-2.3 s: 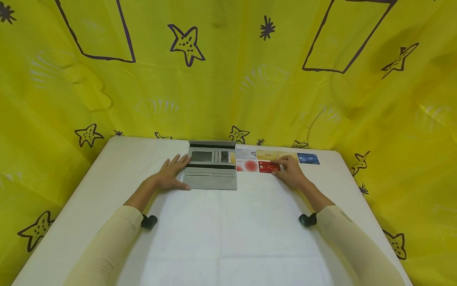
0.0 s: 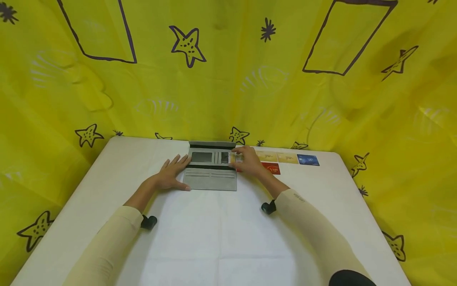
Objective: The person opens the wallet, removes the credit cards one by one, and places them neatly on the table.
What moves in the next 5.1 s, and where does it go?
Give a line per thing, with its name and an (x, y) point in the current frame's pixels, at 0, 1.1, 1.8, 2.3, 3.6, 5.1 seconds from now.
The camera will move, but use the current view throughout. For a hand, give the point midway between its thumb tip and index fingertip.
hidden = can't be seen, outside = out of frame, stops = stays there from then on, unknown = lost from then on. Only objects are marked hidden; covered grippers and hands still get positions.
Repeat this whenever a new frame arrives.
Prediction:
black VIP card: (225, 157) (225, 157) (226, 157) (225, 157) (229, 158) (255, 161)
right hand: (234, 159) (228, 157) (232, 157) (230, 157) (238, 159) (264, 163)

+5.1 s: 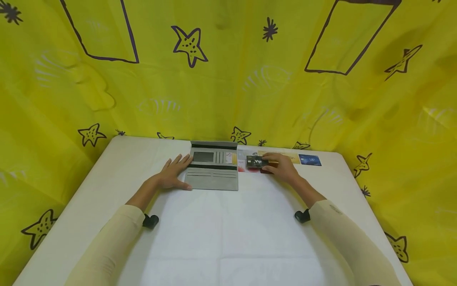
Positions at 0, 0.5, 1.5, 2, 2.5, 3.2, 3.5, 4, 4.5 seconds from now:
black VIP card: (256, 161) (268, 163) (284, 167) (291, 169) stops
right hand: (266, 163) (278, 166) (294, 169) (301, 171) (302, 171) (302, 172) (301, 171) (300, 168) (282, 164)

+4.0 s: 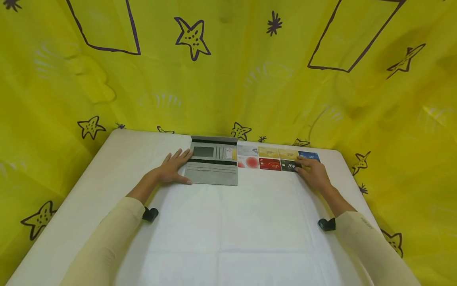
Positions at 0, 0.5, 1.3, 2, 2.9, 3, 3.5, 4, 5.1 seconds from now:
right hand: (300, 165) (282, 161) (262, 159) (249, 157) (237, 155) stops

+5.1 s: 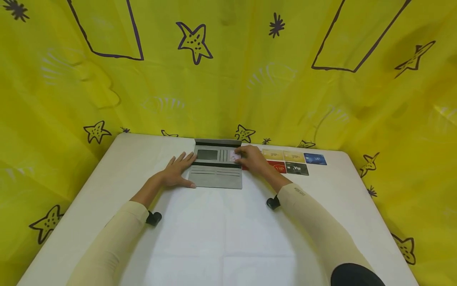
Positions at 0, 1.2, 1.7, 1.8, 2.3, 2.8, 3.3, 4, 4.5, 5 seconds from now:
pale pink card: (234, 156) (242, 156) (250, 158) (251, 158) (258, 160) (270, 162) (286, 163) (297, 166) (305, 166) (314, 169)
right hand: (238, 157) (252, 158) (259, 161) (261, 162) (268, 164) (280, 166) (295, 167) (307, 170) (315, 171) (323, 172)

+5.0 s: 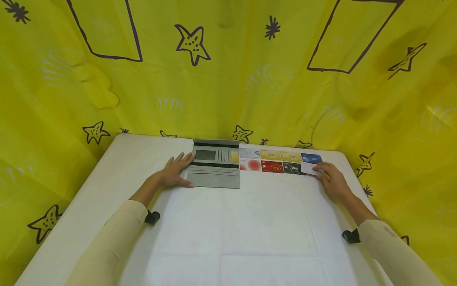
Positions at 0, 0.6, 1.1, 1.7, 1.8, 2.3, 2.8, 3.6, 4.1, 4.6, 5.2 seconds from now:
right hand: (320, 172) (325, 174) (324, 174) (324, 172) (324, 172) (324, 171) (325, 171) (287, 167) (272, 164) (259, 161) (248, 157)

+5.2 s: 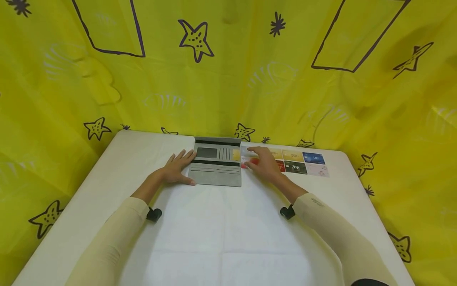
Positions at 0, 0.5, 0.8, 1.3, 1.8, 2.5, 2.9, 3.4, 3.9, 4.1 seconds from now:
right hand: (250, 156) (242, 154) (240, 155) (238, 155) (238, 155) (240, 155) (241, 156) (247, 158) (252, 158) (255, 159)

